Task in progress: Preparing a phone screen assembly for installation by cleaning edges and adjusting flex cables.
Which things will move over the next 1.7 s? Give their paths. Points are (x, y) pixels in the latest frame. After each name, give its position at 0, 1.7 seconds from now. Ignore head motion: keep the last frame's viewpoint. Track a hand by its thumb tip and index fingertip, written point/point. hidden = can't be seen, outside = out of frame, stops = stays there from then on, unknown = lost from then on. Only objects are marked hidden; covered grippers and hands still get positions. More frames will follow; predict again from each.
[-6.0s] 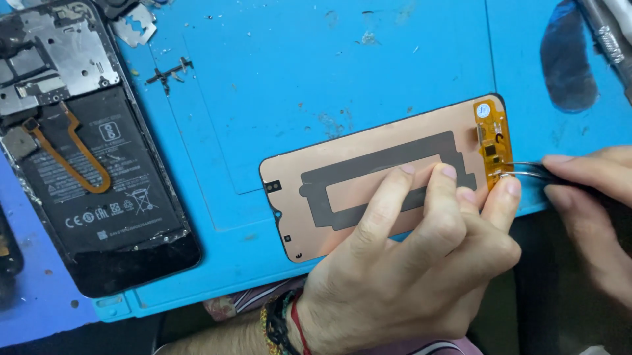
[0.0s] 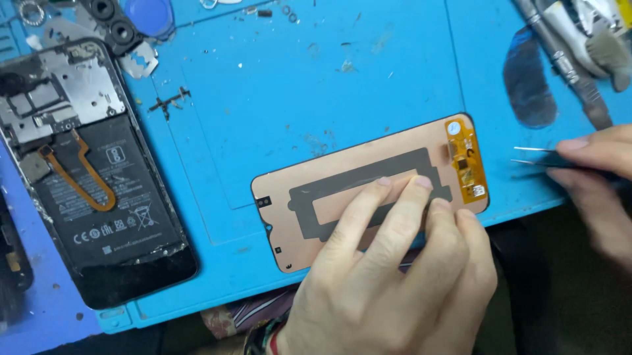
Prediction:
black curved tweezers: (568, 160) outside
left hand: (480, 219)/(474, 218) (488, 160)/(466, 195)
right hand: (565, 173)/(562, 153) outside

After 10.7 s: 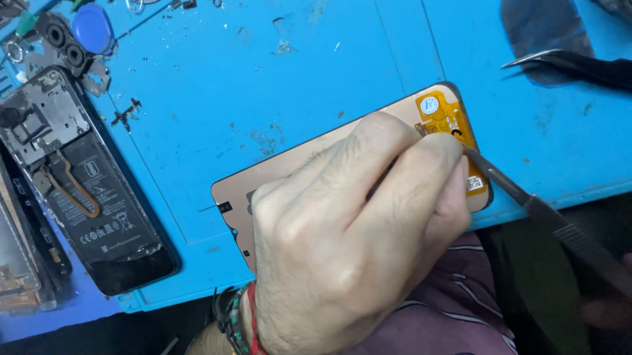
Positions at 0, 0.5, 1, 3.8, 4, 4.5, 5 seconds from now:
left hand: (456, 140)/(449, 155) (444, 147)/(449, 156) (440, 147)/(448, 152) (433, 143)/(424, 172) (422, 146)/(421, 178) (391, 146)/(397, 192) (393, 285)/(401, 289)

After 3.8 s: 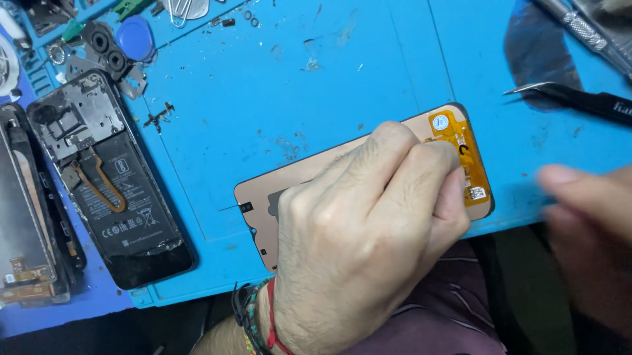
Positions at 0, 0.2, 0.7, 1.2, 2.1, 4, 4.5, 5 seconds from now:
black curved tweezers: (585, 101) (585, 101) (585, 101) (585, 101) (585, 101) hidden (540, 151) (589, 145)
small piece of yellow translucent tape: hidden hidden hidden (430, 278) hidden (275, 143) stops
left hand: (439, 156)/(431, 180) (429, 159)/(428, 186) (402, 157)/(407, 197) (402, 278)/(408, 284) (372, 319)/(368, 307) (336, 208)/(333, 154) (397, 201)/(356, 170) (399, 212)/(354, 172)
right hand: (559, 211)/(549, 176) (510, 218)/(487, 194) (510, 220)/(485, 197) (517, 292)/(529, 257) (429, 291)/(439, 249) unknown

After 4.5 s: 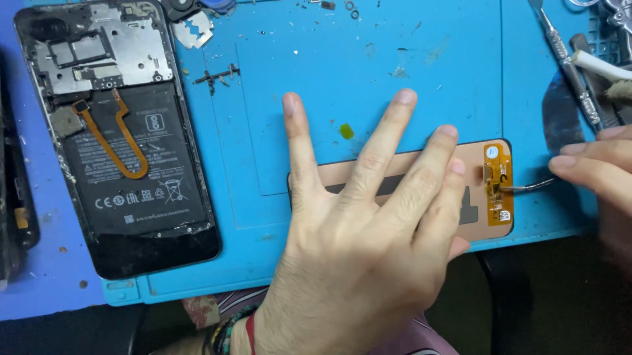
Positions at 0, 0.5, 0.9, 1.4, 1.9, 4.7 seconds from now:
black curved tweezers: (545, 182) (565, 185) (540, 186) (540, 181) (531, 174) outside
left hand: (480, 203)/(457, 169) (484, 213)/(459, 170) (503, 221)/(492, 207) (511, 218)/(488, 211) (500, 210)/(489, 200) (371, 151)/(329, 134)
right hand: (569, 192)/(561, 161) (586, 204)/(572, 163) (584, 175)/(551, 163) (589, 179)/(549, 155) (575, 166)/(533, 151) outside

